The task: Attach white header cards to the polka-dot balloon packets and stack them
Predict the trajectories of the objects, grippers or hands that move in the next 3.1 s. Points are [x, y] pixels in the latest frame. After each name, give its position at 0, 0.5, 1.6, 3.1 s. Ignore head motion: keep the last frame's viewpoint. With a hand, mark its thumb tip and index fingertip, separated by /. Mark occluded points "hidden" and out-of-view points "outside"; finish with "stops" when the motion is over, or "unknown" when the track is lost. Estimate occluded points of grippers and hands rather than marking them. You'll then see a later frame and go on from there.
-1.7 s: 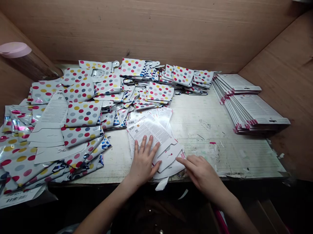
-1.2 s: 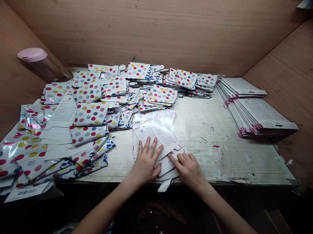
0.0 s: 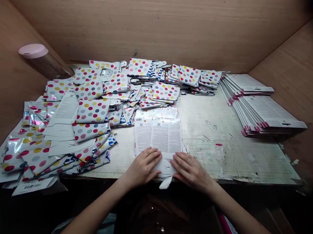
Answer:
white printed card sleeve: [165, 143] [164, 143] [163, 137] [189, 139]
left hand: [159, 170]/[164, 158] [160, 174]/[165, 163] [159, 157]/[158, 155] [165, 148]/[158, 139]
right hand: [175, 173]/[171, 163] [173, 170]/[173, 157] [172, 155]/[169, 152] [192, 153]/[189, 141]

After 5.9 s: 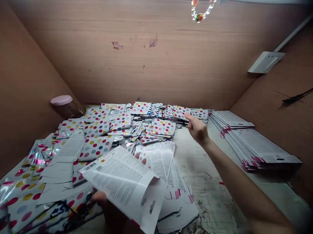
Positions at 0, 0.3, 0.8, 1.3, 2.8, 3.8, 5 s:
white printed card sleeve: [125, 184] [134, 184] [129, 171] [133, 175] [156, 184] [159, 179] [159, 177]
polka-dot balloon packet: [182, 112] [185, 113] [176, 195] [173, 192] hidden hidden hidden
left hand: [98, 189]/[130, 156] [98, 194]/[138, 157] [105, 173]/[132, 151] [115, 187]/[137, 154] [148, 184]/[162, 171] [166, 222]/[165, 187] [158, 211]/[162, 206]
right hand: [189, 122]/[183, 115] [184, 120]/[180, 108] [205, 199]/[185, 186] [189, 207]/[172, 185] unknown

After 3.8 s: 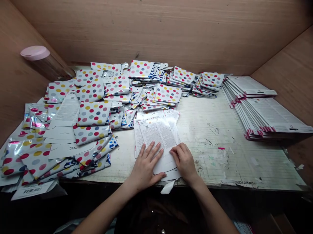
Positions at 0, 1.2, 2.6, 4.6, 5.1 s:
white printed card sleeve: [160, 144] [160, 142] [274, 113] [277, 114] [277, 114]
white printed card sleeve: hidden hidden [152, 142] hidden [125, 140]
left hand: [165, 175]/[165, 150] [159, 168]/[162, 165] [144, 143]/[135, 139] unknown
right hand: [173, 150]/[171, 153] [177, 174]/[172, 168] [267, 127]/[268, 116] unknown

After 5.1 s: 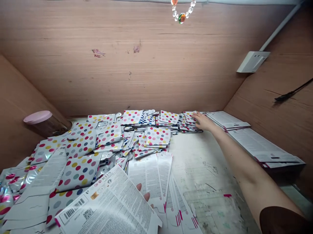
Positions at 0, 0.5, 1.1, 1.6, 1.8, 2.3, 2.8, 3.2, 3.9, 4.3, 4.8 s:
white printed card sleeve: [112, 208] [113, 214] [113, 224] outside [151, 204] [153, 207] [152, 202] [152, 203] [153, 205] [148, 196] [147, 195]
polka-dot balloon packet: [192, 118] [185, 137] outside hidden hidden hidden hidden hidden hidden hidden hidden
right hand: [197, 123]/[192, 117] [192, 145]/[183, 132] outside unknown

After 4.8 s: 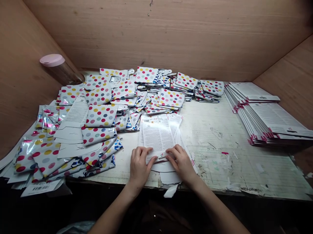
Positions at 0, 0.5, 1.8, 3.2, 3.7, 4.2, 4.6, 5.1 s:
white printed card sleeve: [157, 138] [158, 139] [277, 115] [281, 117] stops
white printed card sleeve: hidden hidden [153, 142] hidden hidden [131, 140] [138, 145] [156, 156]
polka-dot balloon packet: [212, 87] [212, 87] [212, 87] [212, 87] [211, 85] [178, 147] [176, 159] hidden
left hand: [155, 156]/[152, 150] [158, 159]/[155, 158] [153, 146]/[137, 135] unknown
right hand: [168, 155]/[166, 153] [164, 157]/[166, 157] [293, 126]/[277, 121] [192, 172]/[176, 172] [205, 89]/[207, 84] [197, 153]/[181, 143] [175, 192]/[161, 172] [172, 193]/[157, 174]

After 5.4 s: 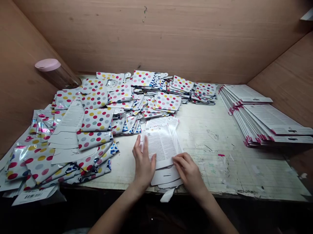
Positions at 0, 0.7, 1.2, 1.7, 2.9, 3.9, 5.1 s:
white printed card sleeve: [159, 151] [161, 154] [161, 151] [161, 151] [160, 153] [163, 155] [180, 158]
left hand: [154, 153]/[150, 139] [163, 187]/[163, 159] [163, 180]/[160, 155] unknown
right hand: [179, 164]/[172, 161] [174, 164]/[171, 165] [176, 169]/[172, 166] [172, 177]/[171, 168] [173, 160]/[171, 164] [199, 192]/[191, 193] [206, 167]/[204, 171]

